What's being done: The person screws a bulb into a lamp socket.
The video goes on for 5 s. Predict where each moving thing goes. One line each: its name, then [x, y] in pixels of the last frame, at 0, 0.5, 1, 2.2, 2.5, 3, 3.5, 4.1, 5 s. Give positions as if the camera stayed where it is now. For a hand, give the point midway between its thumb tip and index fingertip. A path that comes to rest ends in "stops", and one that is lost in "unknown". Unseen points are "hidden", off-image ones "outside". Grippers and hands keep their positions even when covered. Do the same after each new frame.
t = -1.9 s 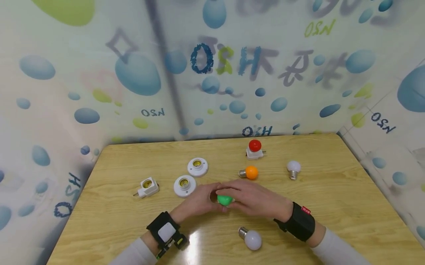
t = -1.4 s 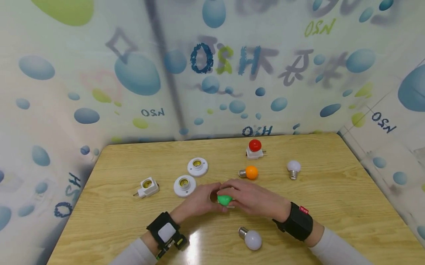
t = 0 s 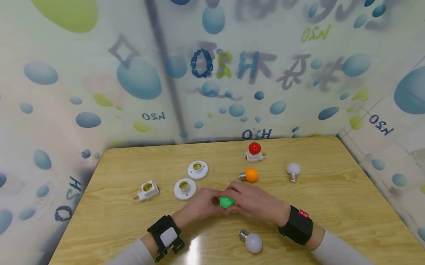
green light bulb: [227, 202] [227, 202] [228, 202] [234, 153] [231, 150] stops
round white lamp socket: [185, 188] [185, 188] [185, 188] [185, 188] [185, 188] [185, 188] [185, 188] [186, 187] [217, 198]
left hand: [225, 207] [224, 208] [226, 208] [208, 181] [203, 179] [195, 176] [181, 176] [186, 187] [216, 196]
right hand: [220, 205] [218, 205] [221, 206] [227, 156] [225, 151] [225, 152] [227, 151] [251, 166] [256, 174]

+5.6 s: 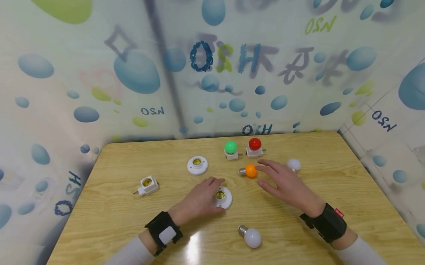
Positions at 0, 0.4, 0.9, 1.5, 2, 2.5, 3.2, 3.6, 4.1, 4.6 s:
white light bulb: [251, 236] [251, 236] [251, 236] [250, 236] [250, 203] [240, 183] [227, 192] stops
left hand: [221, 195] [204, 182] [198, 180] [198, 181] [207, 191] [217, 198] stops
right hand: [254, 177] [250, 190] [241, 216] [241, 240] [244, 207] [237, 186] [224, 192] [222, 195] stops

